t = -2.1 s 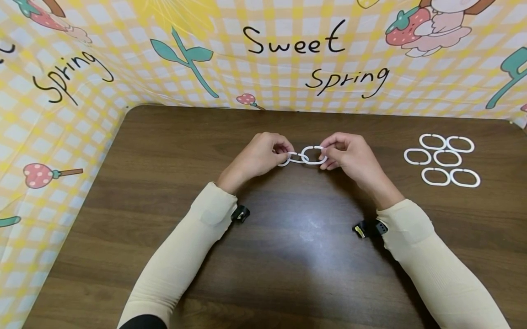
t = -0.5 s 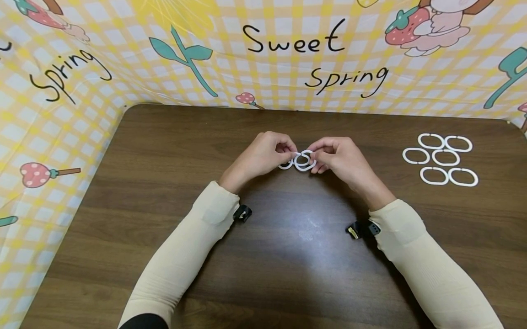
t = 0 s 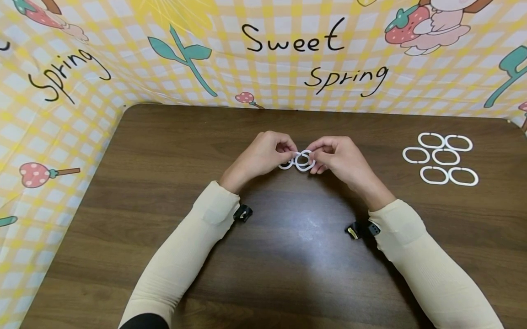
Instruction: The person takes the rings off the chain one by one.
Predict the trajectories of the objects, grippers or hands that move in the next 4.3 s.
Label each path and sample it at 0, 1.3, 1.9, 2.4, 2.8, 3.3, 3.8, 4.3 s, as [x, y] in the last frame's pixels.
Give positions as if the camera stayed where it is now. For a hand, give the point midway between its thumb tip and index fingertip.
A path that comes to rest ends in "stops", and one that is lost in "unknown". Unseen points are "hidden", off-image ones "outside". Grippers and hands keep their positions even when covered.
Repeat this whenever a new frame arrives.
white plastic C-ring: [306, 162] [307, 162] [307, 163] [316, 159] [330, 153] [361, 142] [393, 134] [406, 135]
right hand: [300, 154] [303, 156] [304, 155] [314, 152] [330, 146] [359, 135] [392, 128] [402, 131]

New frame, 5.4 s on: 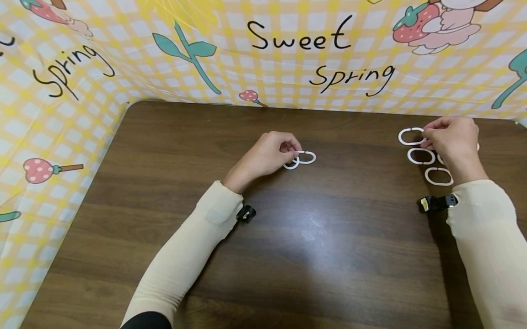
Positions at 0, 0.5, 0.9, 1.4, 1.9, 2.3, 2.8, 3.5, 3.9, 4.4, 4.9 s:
right hand: [409, 133] [409, 134] [409, 131] [383, 130] [352, 134] [330, 142] [313, 147] [305, 152] [306, 153] [310, 153] [312, 153]

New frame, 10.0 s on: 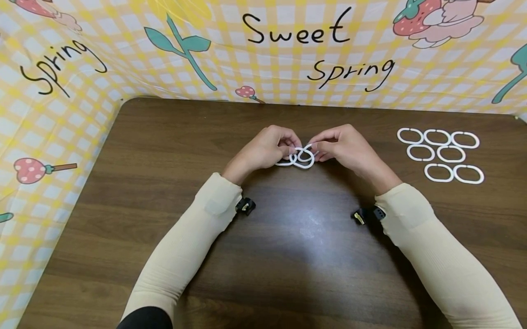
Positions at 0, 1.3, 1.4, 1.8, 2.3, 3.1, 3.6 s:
white plastic C-ring: [309, 152] [309, 152] [309, 152] [311, 150] [314, 148] [352, 146] [395, 145]
right hand: [301, 146] [300, 147] [300, 147] [303, 145] [307, 141] [346, 139] [393, 138]

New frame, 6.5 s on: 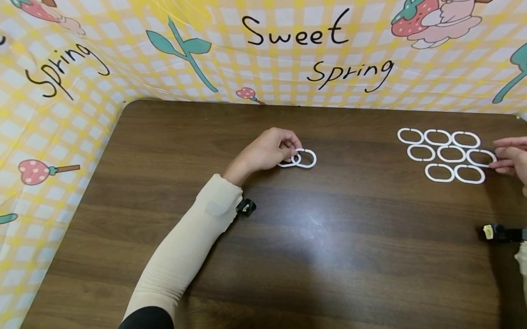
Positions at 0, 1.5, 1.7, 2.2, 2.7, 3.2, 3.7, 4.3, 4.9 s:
right hand: [482, 147] [351, 137] [341, 141] [321, 148] [308, 151] [302, 152] [303, 152] stops

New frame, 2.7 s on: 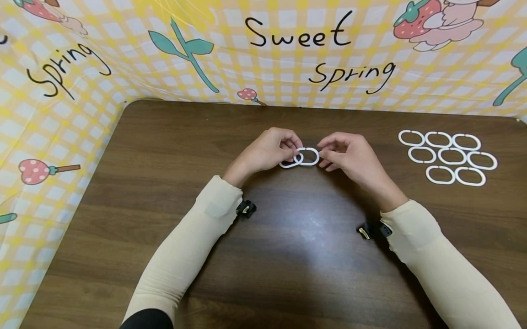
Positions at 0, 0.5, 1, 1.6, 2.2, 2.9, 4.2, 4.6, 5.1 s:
white plastic C-ring: [291, 161] [291, 160] [292, 160] [293, 159] [294, 160] [292, 159] [294, 154] [296, 155] [300, 154]
left hand: [289, 152] [289, 151] [285, 151] [278, 153] [280, 156] [278, 156] [282, 149] [285, 149] [288, 148]

